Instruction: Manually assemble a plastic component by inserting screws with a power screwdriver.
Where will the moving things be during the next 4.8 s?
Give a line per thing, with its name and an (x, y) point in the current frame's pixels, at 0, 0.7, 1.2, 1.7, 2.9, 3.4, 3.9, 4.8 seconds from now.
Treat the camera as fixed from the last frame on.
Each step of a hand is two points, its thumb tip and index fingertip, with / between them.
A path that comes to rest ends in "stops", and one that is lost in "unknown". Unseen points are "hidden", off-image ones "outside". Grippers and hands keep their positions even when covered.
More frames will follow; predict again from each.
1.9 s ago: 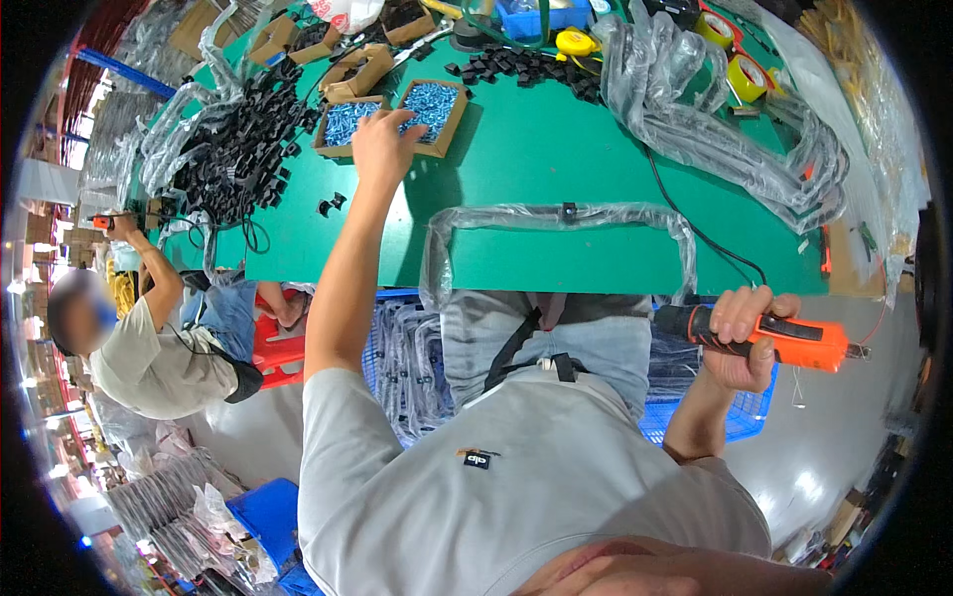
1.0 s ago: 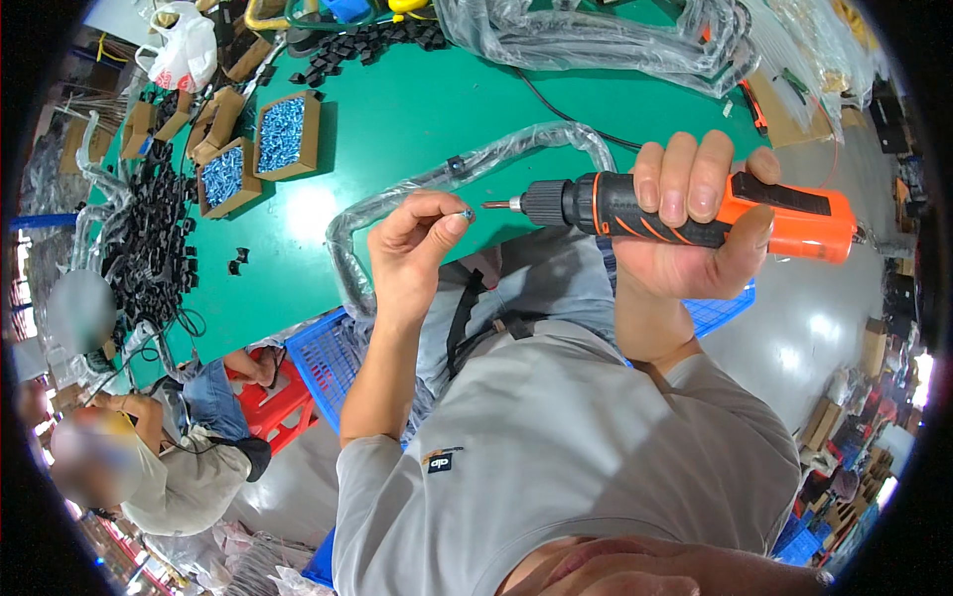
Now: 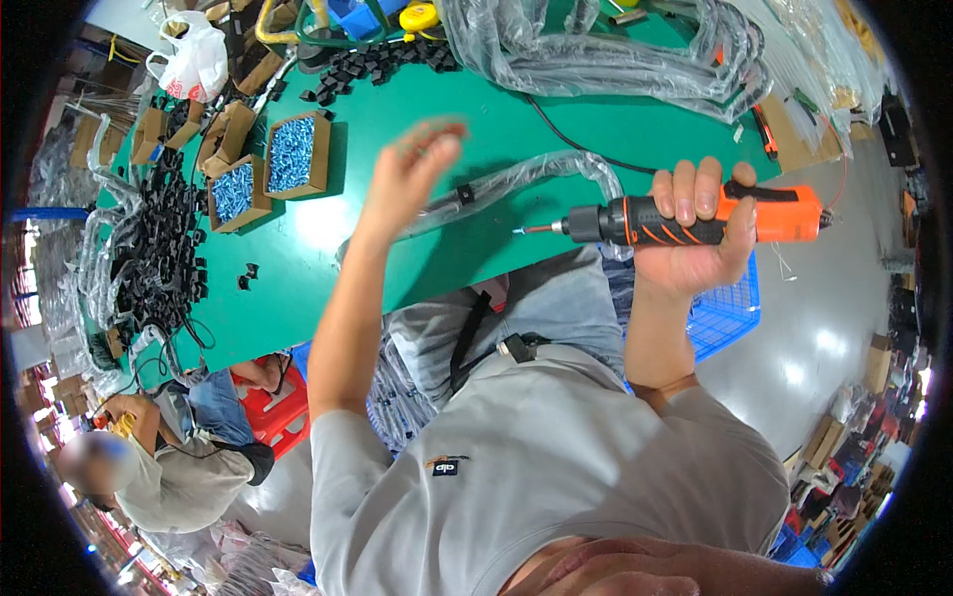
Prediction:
orange and black power screwdriver: (694, 218) (630, 261) (406, 384) (340, 405) (352, 430) (364, 436) (350, 412) (709, 144)
small black plastic clip: hidden (342, 174) (375, 335) (383, 319) (397, 316) (394, 320) hidden hidden
small blue screw: (520, 231) (460, 299) hidden hidden hidden hidden hidden hidden
left hand: (457, 145)/(451, 128) (355, 179)/(334, 169) (390, 333)/(366, 330) (399, 309)/(374, 321) (401, 325)/(388, 317) (389, 307)/(381, 313) (396, 319)/(385, 324) (466, 220)/(458, 185)
right hand: (756, 214)/(748, 172) (705, 270)/(679, 205) (444, 424)/(406, 360) (351, 429)/(332, 387) (340, 430)/(314, 415) (361, 436)/(332, 425) (348, 435)/(319, 418) (668, 134)/(683, 120)

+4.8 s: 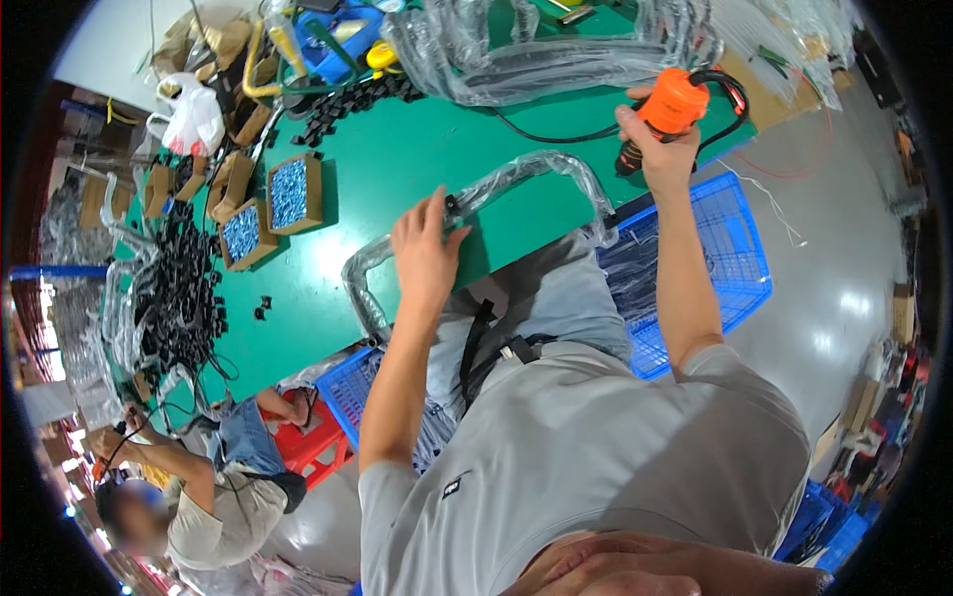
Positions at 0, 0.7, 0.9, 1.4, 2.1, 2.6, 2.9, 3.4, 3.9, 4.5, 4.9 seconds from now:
orange and black power screwdriver: (663, 115) (663, 84) (653, 75) (627, 69) (645, 75) (643, 82) (645, 76) (652, 77) (653, 105) (663, 128) (685, 119)
plastic-wrapped U-shaped tube: (450, 207) (306, 309) (304, 441) (370, 447) (395, 428) (365, 422) (374, 405) (371, 415) stops
left hand: (453, 229)/(440, 198) (304, 418)/(285, 405) (336, 478)/(326, 472) (413, 429)/(404, 428) (499, 416)/(476, 447) (449, 368)/(429, 371) (449, 325)/(456, 340) (454, 328)/(456, 336) (404, 372)/(409, 375) (359, 236)/(365, 238) (377, 346)/(381, 351)
right hand: (620, 115)/(633, 98) (636, 64)/(641, 51) (623, 57)/(626, 47) (593, 57)/(597, 44) (608, 62)/(617, 42) (612, 62)/(615, 49) (619, 58)/(624, 48) (615, 66)/(623, 47) (628, 86)/(636, 69) (627, 119)/(639, 98) (672, 102)/(668, 94)

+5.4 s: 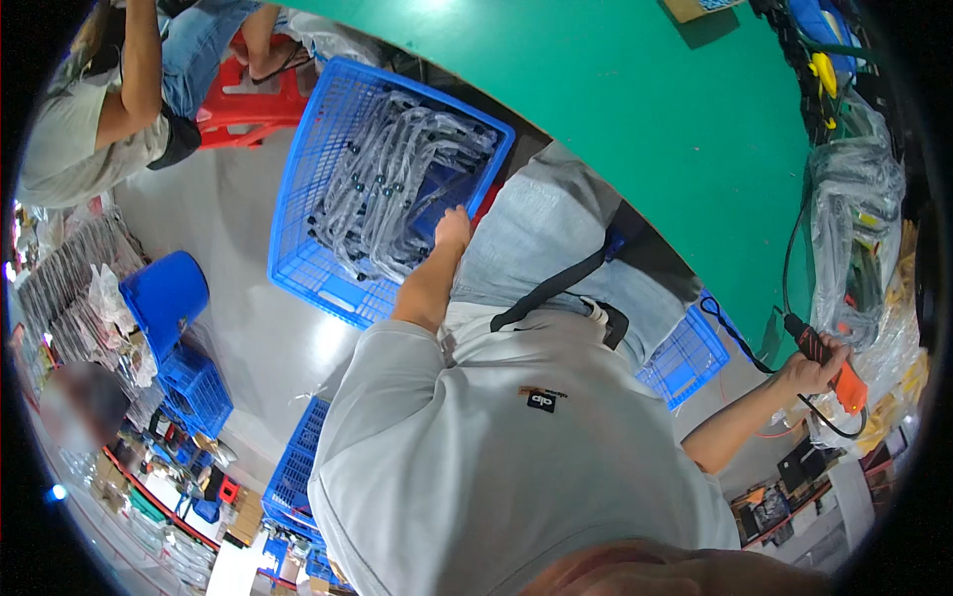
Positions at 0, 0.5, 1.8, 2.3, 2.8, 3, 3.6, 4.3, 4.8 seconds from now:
orange and black power screwdriver: (826, 361) (828, 358) (820, 324) (819, 374) (786, 389) (790, 386) (793, 312) stops
plastic-wrapped U-shaped tube: hidden hidden hidden (810, 215) (810, 215) (814, 216) (806, 221) (832, 267) hidden
blue plastic crate of tubes: (387, 194) (382, 188) (360, 206) (494, 229) stops
left hand: (467, 221)/(455, 216) (453, 226)/(449, 216) (450, 221)/(452, 218) (672, 227)/(664, 216) (815, 235)/(829, 228) (819, 238)/(831, 230) (805, 243)/(819, 238) (778, 271)/(793, 250) (883, 253)/(873, 234)
right hand: (843, 350)/(842, 344) (847, 348)/(847, 346) (825, 309)/(832, 306) (811, 329)/(821, 335) (787, 338)/(798, 350) (793, 335)/(803, 345) (797, 302)/(772, 316) (881, 364)/(872, 350) (816, 393)/(820, 372)

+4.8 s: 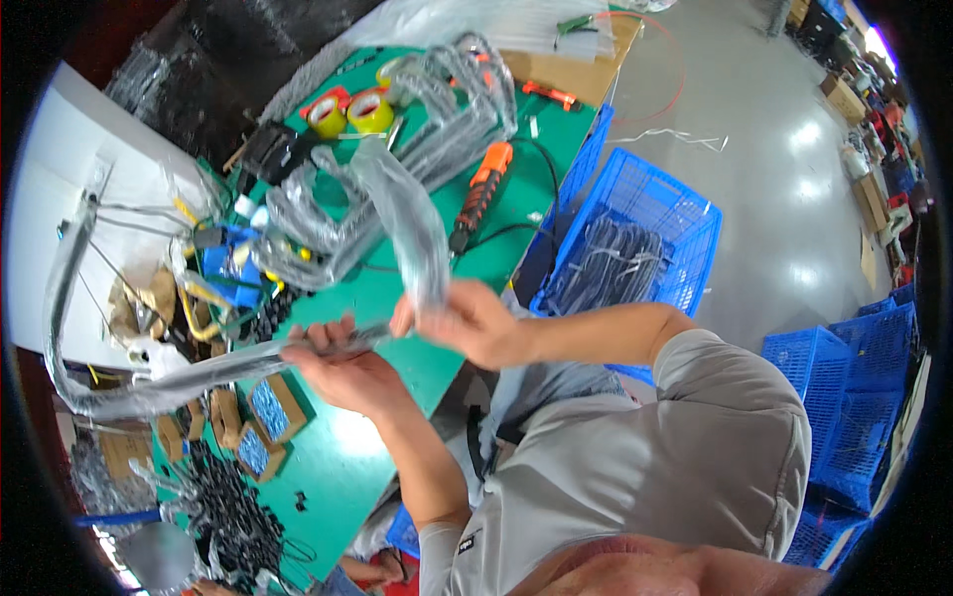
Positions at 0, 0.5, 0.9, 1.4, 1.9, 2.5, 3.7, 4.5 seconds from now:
orange and black power screwdriver: (481, 195) (481, 195) (481, 195) (481, 195) (481, 195) (481, 195) (481, 195) (513, 158)
plastic-wrapped U-shaped tube: (231, 368) (277, 395) (408, 379) (419, 361) (421, 356) (397, 374) stops
left hand: (284, 357)/(296, 322) (320, 478)/(336, 499) (393, 442)/(392, 456) (362, 441)/(350, 432) (337, 434)/(323, 431) (288, 398)/(286, 397) (295, 380)/(293, 383) (392, 410)/(383, 399)
right hand: (419, 326)/(407, 322) (553, 188)/(515, 163) (521, 279)/(511, 303) (544, 289)/(548, 314) (502, 276)/(533, 278) (408, 323)/(420, 314) (401, 286)/(403, 265) (502, 128)/(498, 103)

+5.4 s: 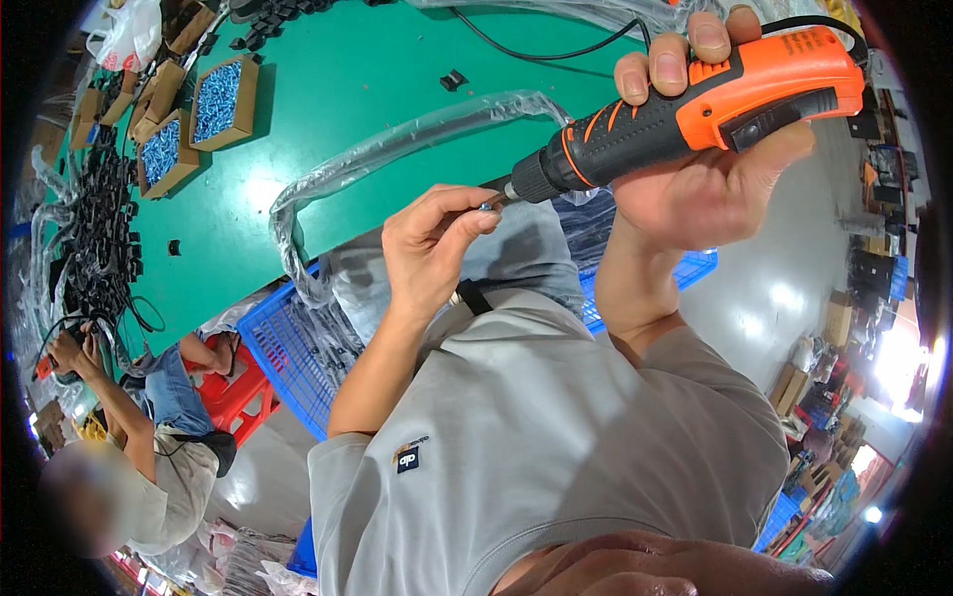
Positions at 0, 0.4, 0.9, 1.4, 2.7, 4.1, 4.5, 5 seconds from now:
orange and black power screwdriver: (685, 119) (684, 126) (703, 109) (715, 122) (501, 54) (604, 93) (558, 126) (553, 132)
small black plastic clip: (453, 80) (453, 80) (425, 74) (399, 69) (405, 142) (408, 132) stops
small blue screw: (485, 206) (489, 207) (529, 168) (538, 180) (374, 122) hidden hidden hidden
left hand: (488, 213)/(487, 199) (487, 214)/(491, 209) (478, 115)/(492, 82) (408, 92)/(408, 52) (420, 152)/(408, 131) (433, 142)/(410, 122) (290, 119)/(273, 104) (263, 55)/(254, 51)
right hand: (816, 143)/(753, 7) (787, 185)/(727, 3) (784, 107)/(743, 28) (802, 140)/(751, 21) (423, 62)/(428, 22) (568, 101)/(581, 33) (481, 150)/(488, 86) (478, 155)/(483, 110)

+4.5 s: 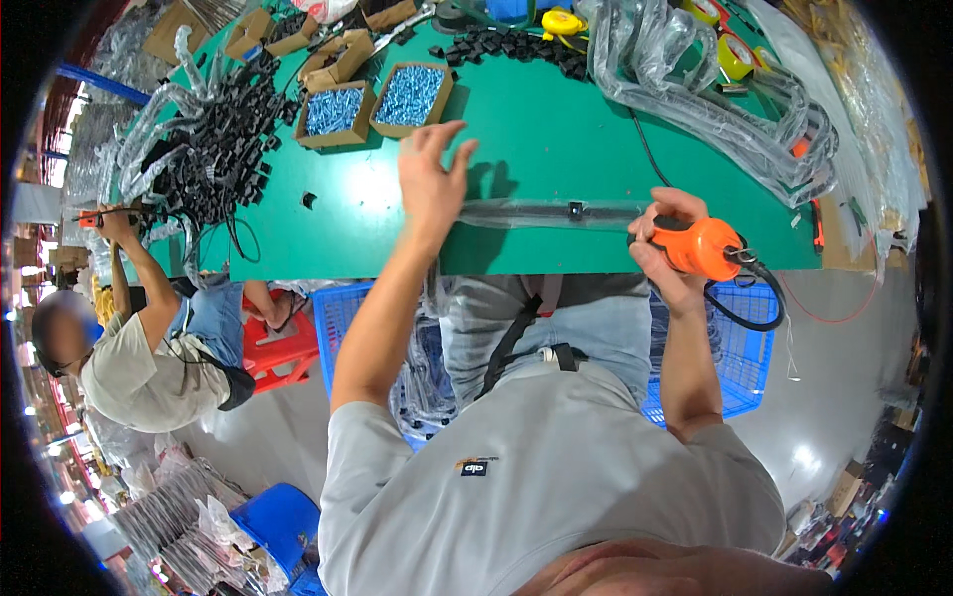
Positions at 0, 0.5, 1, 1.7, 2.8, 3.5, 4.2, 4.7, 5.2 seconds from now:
orange and black power screwdriver: (691, 246) (685, 248) (684, 258) (696, 251) (766, 280) (767, 279) (761, 273) (782, 271) (815, 329)
small black plastic clip: hidden hidden (441, 49) hidden hidden (580, 236) (592, 242) (591, 226) (627, 255)
small blue screw: hidden hidden hidden hidden (573, 203) (586, 201) (592, 205) (659, 195) (731, 244)
left hand: (474, 146)/(465, 126) (453, 74)/(444, 66) (431, 38)/(442, 38) (426, 108)/(424, 97) (562, 193)/(576, 204) (568, 189)/(588, 196) (577, 199)/(592, 196) (574, 202)/(609, 194) (634, 265)/(640, 240)
right hand: (633, 245)/(655, 198) (626, 247)/(641, 212) (626, 252)/(645, 216) (637, 242)/(653, 214) (796, 318)/(810, 247) (807, 312)/(824, 251) (800, 300)/(812, 242) (838, 292)/(837, 254) (853, 352)/(867, 320)

